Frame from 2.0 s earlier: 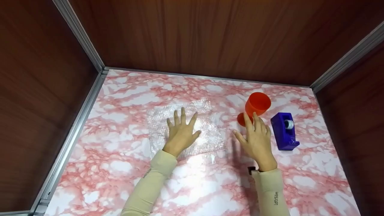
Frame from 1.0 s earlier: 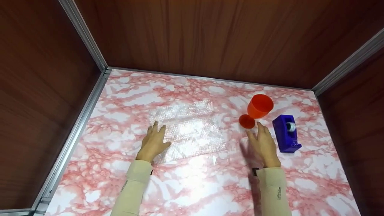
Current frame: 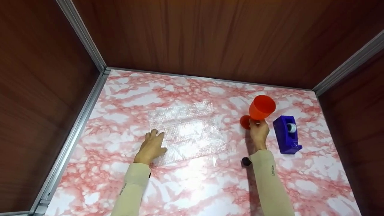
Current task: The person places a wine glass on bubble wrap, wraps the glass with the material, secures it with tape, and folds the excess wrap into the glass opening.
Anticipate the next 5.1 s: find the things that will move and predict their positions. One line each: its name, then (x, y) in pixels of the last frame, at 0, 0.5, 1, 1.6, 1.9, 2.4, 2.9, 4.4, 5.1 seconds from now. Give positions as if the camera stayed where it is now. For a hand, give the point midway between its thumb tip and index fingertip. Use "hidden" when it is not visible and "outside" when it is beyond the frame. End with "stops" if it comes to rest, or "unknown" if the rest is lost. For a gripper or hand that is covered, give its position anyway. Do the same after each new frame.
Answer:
orange plastic wine glass: (259, 112) (271, 116) (267, 121) (260, 121) (244, 117) (210, 120) (195, 125) (197, 125) (200, 124)
clear bubble wrap sheet: (187, 132) (192, 132) (215, 132) (218, 131) stops
left hand: (169, 138) (175, 136) (196, 133) (201, 133) (198, 132) (185, 129) (184, 129) (195, 113) (199, 114)
right hand: (255, 117) (265, 124) (262, 130) (255, 131) (241, 129) (211, 133) (197, 137) (202, 127) (203, 125)

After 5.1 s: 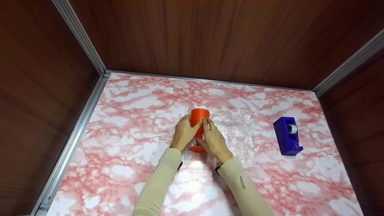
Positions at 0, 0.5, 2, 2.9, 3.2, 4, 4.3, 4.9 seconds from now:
orange plastic wine glass: (199, 126) (203, 128) (207, 128) (209, 128) stops
left hand: (199, 116) (197, 116) (204, 118) (208, 117) stops
right hand: (203, 127) (207, 127) (215, 123) stops

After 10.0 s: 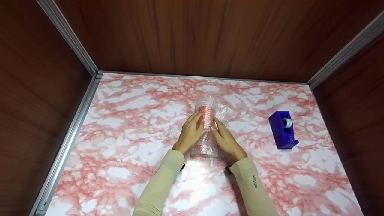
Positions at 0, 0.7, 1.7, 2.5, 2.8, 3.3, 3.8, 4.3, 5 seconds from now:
orange plastic wine glass: (206, 124) (209, 125) (214, 124) (217, 124) (217, 125) (217, 125) (217, 125) (216, 127) (216, 132)
clear bubble wrap sheet: (207, 129) (209, 129) (214, 129) (216, 130) (217, 129) (216, 129) (216, 130) (217, 131) (217, 137)
left hand: (205, 114) (208, 117) (220, 120) (225, 120) (225, 121) (224, 121) (221, 121) (216, 123) (214, 127)
right hand: (216, 120) (218, 121) (226, 122) (228, 121) (228, 122) (229, 122) (228, 123) (230, 122) (225, 128)

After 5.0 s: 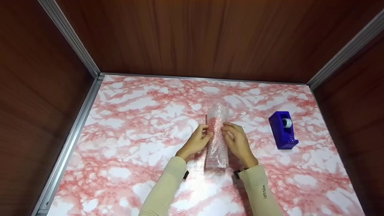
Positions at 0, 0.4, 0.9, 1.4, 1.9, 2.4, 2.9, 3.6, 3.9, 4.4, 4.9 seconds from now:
strip of clear tape: hidden hidden hidden hidden hidden hidden hidden (291, 133) (292, 133) (295, 138) (298, 144)
left hand: (214, 128) (214, 128) (223, 124) stops
right hand: (225, 128) (222, 131) (222, 131) (222, 132) (241, 127) (289, 129) (296, 133) (296, 135) (297, 134) (300, 138) (304, 141)

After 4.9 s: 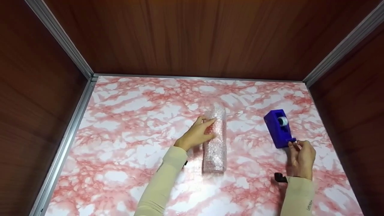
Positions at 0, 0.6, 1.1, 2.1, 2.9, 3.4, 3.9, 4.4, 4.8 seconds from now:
strip of clear tape: (295, 142) (295, 144) (292, 144) (275, 142) (235, 131) (222, 125) (219, 124) (218, 126) (217, 128)
right hand: (301, 139) (299, 138) (296, 140) (281, 139) (239, 129) (225, 126) (220, 125) (223, 125) (225, 125)

